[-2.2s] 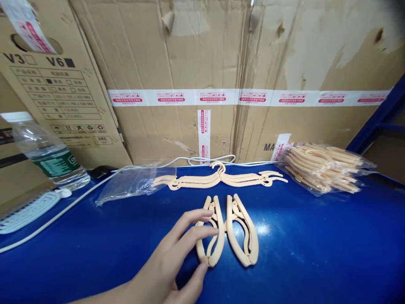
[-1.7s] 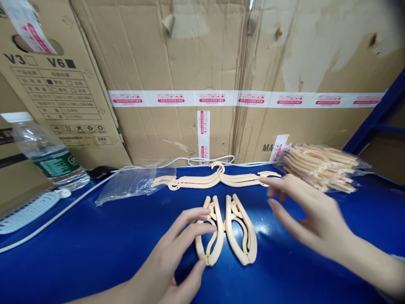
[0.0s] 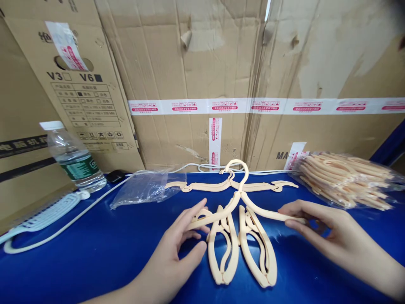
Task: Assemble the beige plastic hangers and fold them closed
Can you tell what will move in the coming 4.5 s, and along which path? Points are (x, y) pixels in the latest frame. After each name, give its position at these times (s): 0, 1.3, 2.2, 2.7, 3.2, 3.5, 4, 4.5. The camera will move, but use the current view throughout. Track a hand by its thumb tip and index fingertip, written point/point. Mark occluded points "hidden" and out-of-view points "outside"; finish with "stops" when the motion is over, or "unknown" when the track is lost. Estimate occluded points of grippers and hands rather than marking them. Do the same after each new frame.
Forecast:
beige plastic folding hanger: (239, 198) (235, 202) (244, 265) (241, 258) (251, 252) (254, 254) (288, 232) (278, 238)
folded beige plastic hanger: (223, 245) (223, 245) (223, 245) (223, 245) (223, 245) (223, 245) (223, 245) (218, 237)
left hand: (206, 236)/(203, 200) (200, 218)/(198, 199) (211, 228)/(212, 226) (216, 244)/(209, 230) (229, 287)/(237, 243) outside/(236, 245) outside/(247, 270) outside/(266, 290)
right hand: (287, 220)/(282, 216) (290, 214)/(282, 203) (284, 226)/(296, 231) outside/(257, 258) outside/(260, 247) outside/(264, 284) (297, 256)/(275, 211) (288, 281)/(263, 225)

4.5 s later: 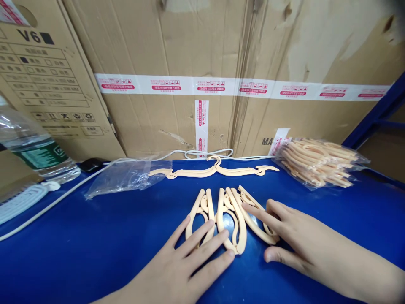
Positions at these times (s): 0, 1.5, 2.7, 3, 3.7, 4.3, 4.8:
beige plastic folding hanger: (256, 216) (241, 203) (241, 211) stops
beige plastic folding hanger: (216, 169) (216, 169) (216, 170) (220, 173) (237, 156) (218, 184) (218, 185)
folded beige plastic hanger: (201, 220) (192, 208) (189, 213) stops
folded beige plastic hanger: (231, 220) (217, 207) (213, 210) stops
left hand: (214, 301)/(242, 261) (198, 262)/(215, 219) (181, 210)/(185, 212) (180, 211)/(185, 213) (168, 195)/(157, 176) (177, 210)/(182, 188) (180, 208)/(183, 199)
right hand: (261, 252)/(244, 206) (255, 221)/(241, 196) (259, 186)/(246, 172) (256, 183)/(252, 184) (275, 180)/(275, 175) (266, 201)/(257, 194) (286, 194)/(269, 185)

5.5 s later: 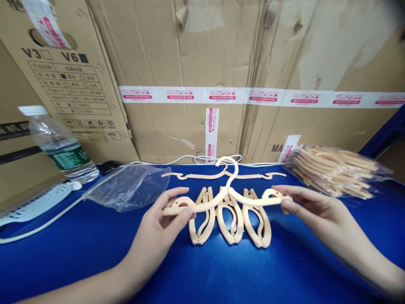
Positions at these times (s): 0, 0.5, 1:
beige plastic folding hanger: (227, 193) (239, 263) (233, 249)
left hand: (193, 204)/(188, 190) (216, 235)/(218, 237) (218, 242)/(207, 238)
right hand: (279, 202)/(272, 191) (268, 226)/(272, 221) (266, 257)/(247, 239)

